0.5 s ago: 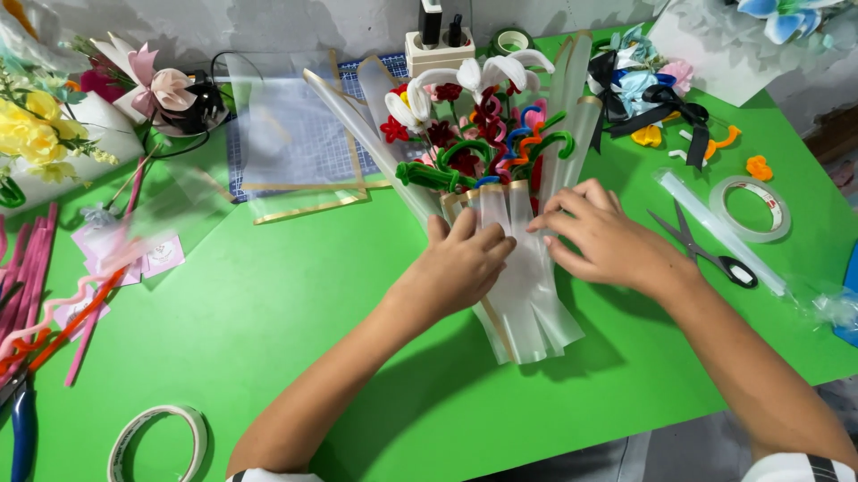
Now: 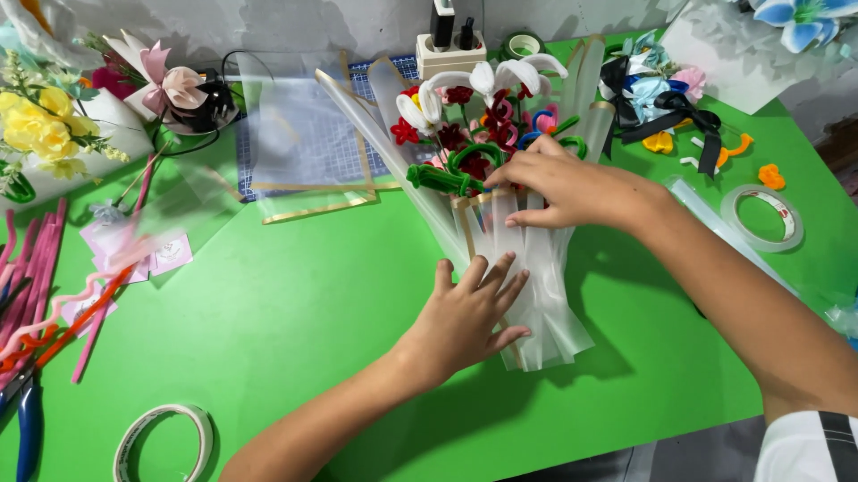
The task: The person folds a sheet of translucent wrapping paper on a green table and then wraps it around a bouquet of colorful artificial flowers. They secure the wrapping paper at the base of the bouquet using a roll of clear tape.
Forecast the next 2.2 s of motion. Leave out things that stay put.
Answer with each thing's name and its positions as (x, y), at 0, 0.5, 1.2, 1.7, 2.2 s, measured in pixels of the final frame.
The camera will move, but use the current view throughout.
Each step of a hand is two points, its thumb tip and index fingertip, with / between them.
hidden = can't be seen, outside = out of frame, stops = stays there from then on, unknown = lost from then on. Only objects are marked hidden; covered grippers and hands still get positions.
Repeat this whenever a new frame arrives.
right hand: (508, 227)/(495, 184) (502, 228)/(500, 197) (496, 226)/(501, 202) (520, 230)/(493, 179) (515, 228)/(494, 200)

